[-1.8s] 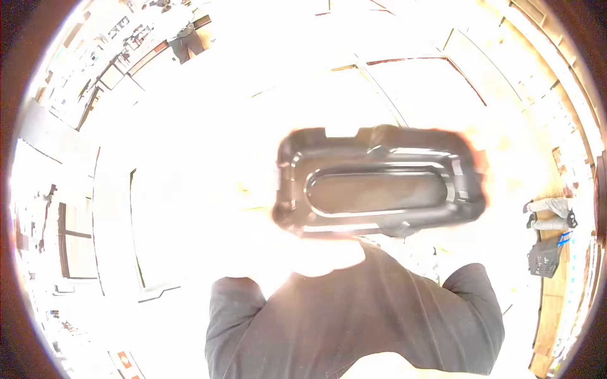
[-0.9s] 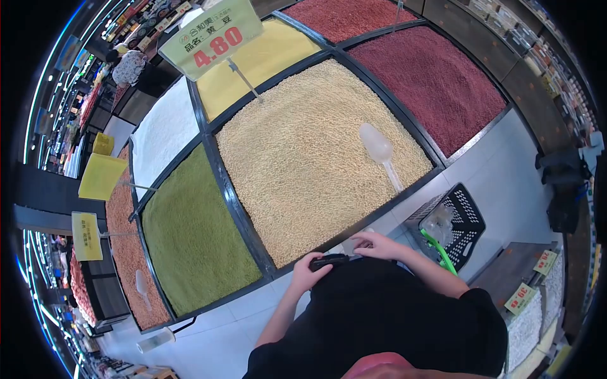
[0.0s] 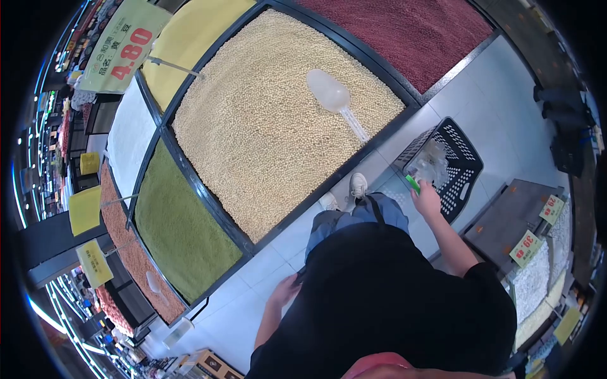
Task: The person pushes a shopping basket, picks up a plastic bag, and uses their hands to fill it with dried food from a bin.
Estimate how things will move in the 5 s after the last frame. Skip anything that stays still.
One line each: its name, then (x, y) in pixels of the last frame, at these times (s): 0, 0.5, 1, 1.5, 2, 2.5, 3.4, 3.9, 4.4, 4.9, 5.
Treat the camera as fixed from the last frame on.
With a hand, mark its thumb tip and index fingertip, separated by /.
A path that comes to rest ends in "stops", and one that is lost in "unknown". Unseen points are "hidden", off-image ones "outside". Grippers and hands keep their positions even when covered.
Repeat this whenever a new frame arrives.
black shopping basket with green handle: (440, 169) (439, 171) (432, 172) (432, 173) (437, 181) (462, 196) (486, 201) (494, 178) (504, 191) (493, 232) (489, 240)
left hand: (295, 275)/(300, 276) (290, 261)/(297, 260) (295, 255)/(295, 255) (292, 263)/(293, 259) (303, 243)/(302, 235) (363, 234)/(363, 219) (426, 219)/(425, 213) (445, 208)/(443, 204) (461, 214)/(458, 208) (448, 246)/(445, 240) (443, 253)/(441, 247)
right hand: (414, 191)/(421, 186) (414, 190)/(420, 187) (429, 196)/(433, 197) (429, 213)/(434, 213) (430, 216)/(432, 214) (434, 223)/(438, 220) (430, 227)/(431, 228) (449, 217)/(452, 218) (467, 220)/(468, 219) (458, 253)/(458, 250) (452, 259)/(452, 257)

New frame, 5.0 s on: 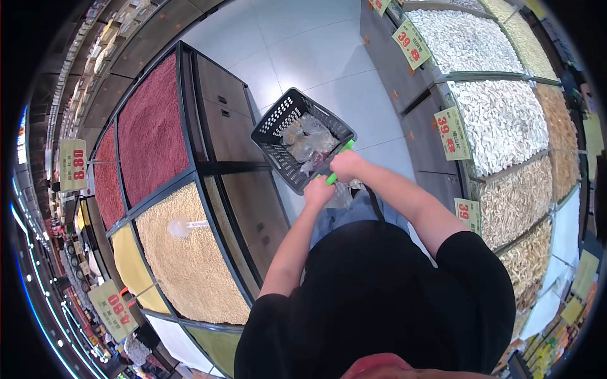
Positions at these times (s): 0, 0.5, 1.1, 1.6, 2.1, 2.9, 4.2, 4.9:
black shopping basket with green handle: (303, 139) (330, 184) (370, 238) (398, 276) (408, 303) (414, 337) (421, 358) (417, 358)
left hand: (332, 185)/(327, 184) (347, 234)/(342, 232) (392, 272)/(386, 270) (407, 304)/(402, 301) (403, 330)/(399, 328) (419, 354)/(415, 351) (417, 373)/(414, 372) (415, 370)/(412, 368)
right hand: (344, 176)/(344, 173) (356, 232)/(360, 227) (402, 267)/(402, 262) (416, 302)/(417, 297) (409, 330)/(411, 326) (426, 350)/(426, 347) (422, 371)/(423, 369) (421, 369)/(423, 366)

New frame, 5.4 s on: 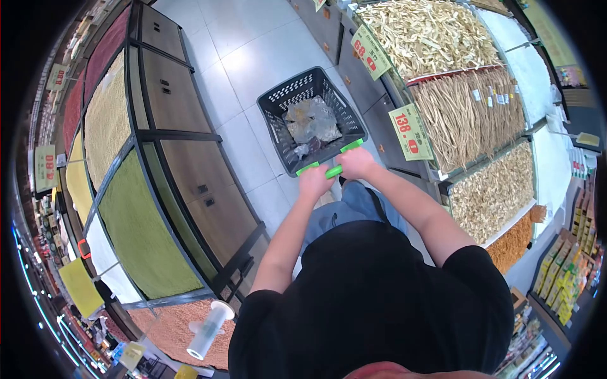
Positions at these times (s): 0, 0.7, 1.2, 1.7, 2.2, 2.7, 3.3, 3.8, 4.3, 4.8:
black shopping basket with green handle: (312, 121) (283, 65) (267, 43) (263, 29) (260, 24) (262, 21) (269, 22) (266, 20) (264, 17) (259, 12)
clear plastic bag of dried root slices: hidden hidden hidden hidden (268, 55) (268, 55) (271, 53) (266, 42) (259, 30) outside
left hand: (332, 177)/(327, 174) (286, 96)/(282, 95) (264, 62)/(261, 62) (259, 42)/(255, 43) (252, 25)/(253, 30) (267, 46)/(267, 52) (268, 61)/(269, 63) (262, 49)/(264, 51) (258, 32)/(258, 37) outside/(252, 5)
right hand: (343, 171)/(346, 166) (297, 93)/(301, 90) (276, 59)/(281, 56) (270, 39)/(273, 38) (267, 30)/(268, 28) (264, 28)/(264, 25) (263, 28)/(262, 27) (260, 29)/(261, 27) (259, 27)/(261, 25) outside

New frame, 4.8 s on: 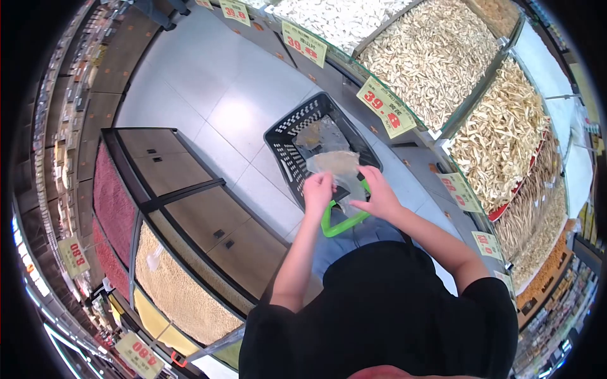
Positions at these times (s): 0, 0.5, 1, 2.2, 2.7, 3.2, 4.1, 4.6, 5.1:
black shopping basket with green handle: (321, 152) (321, 152) (322, 154) (291, 112) stops
clear plastic bag of dried root slices: (335, 168) (371, 180) (458, 133) (539, 202) (531, 206) (467, 186) (439, 137) (485, 83) (491, 73)
left hand: (330, 172)/(335, 183) (387, 219)/(379, 210) (366, 213)/(350, 215) (460, 223)/(477, 166) (431, 206)/(458, 158) (356, 188)/(383, 160) (390, 157)/(388, 130) (435, 80)/(436, 67) (441, 59)/(443, 56)
right hand: (352, 198)/(358, 174) (386, 170)/(382, 160) (494, 118)/(483, 111) (596, 158)/(587, 137) (589, 159)/(580, 138) (527, 141)/(510, 125) (471, 109)/(450, 98) (505, 76)/(496, 70) (506, 72)/(500, 68)

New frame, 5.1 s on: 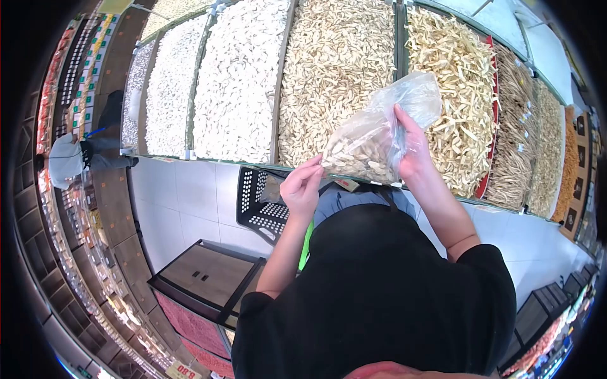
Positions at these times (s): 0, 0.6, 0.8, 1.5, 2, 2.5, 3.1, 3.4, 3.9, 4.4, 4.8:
clear plastic bag of dried root slices: (377, 135) (331, 156) (337, 154) (337, 141) (336, 126) (339, 122) (333, 122) (336, 121) (339, 118) (338, 120) (337, 124)
left hand: (320, 171)/(319, 168) (313, 143)/(341, 148) (317, 146)/(346, 154) (320, 125)/(350, 133) (310, 116)/(341, 120) (301, 132)/(334, 128) (301, 138)/(334, 128) (305, 138)/(334, 130) (314, 131)/(336, 128) (313, 131)/(332, 128) (310, 131)/(330, 128)
right hand: (396, 107)/(388, 105) (322, 134)/(318, 133) (322, 118)/(319, 120) (356, 97)/(331, 113) (356, 101)/(334, 104) (351, 101)/(329, 106) (346, 107)/(321, 109) (343, 104)/(321, 107) (345, 98)/(327, 100) (346, 99)/(325, 104) (342, 95)/(319, 99)

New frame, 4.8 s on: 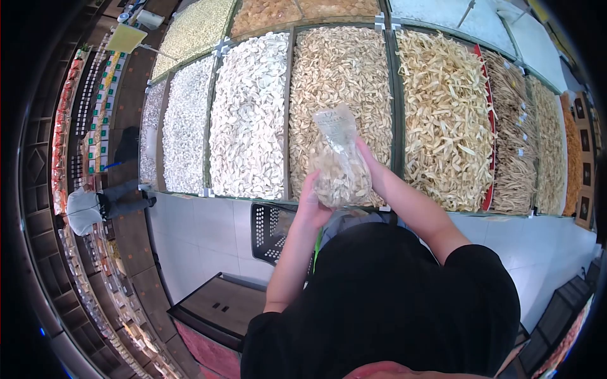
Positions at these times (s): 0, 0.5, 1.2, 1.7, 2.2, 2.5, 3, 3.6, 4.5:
clear plastic bag of dried root slices: (340, 161) (336, 164) (336, 165) (343, 161) (344, 164) (341, 166) (339, 169) (327, 164) (318, 157)
left hand: (317, 170)/(334, 164) (315, 172)/(334, 167) (312, 174)/(334, 166) (324, 164)/(340, 158) (330, 170)/(344, 165) (328, 172)/(340, 165) (325, 179)/(337, 171) (312, 180)/(327, 173) (291, 176)/(306, 160)
right hand: (343, 132)/(323, 139) (341, 133)/(320, 139) (341, 135)/(321, 139) (346, 131)/(327, 135) (345, 138)/(328, 140) (339, 137)/(323, 140) (339, 142)/(322, 145) (329, 133)/(310, 141) (326, 118)/(306, 123)

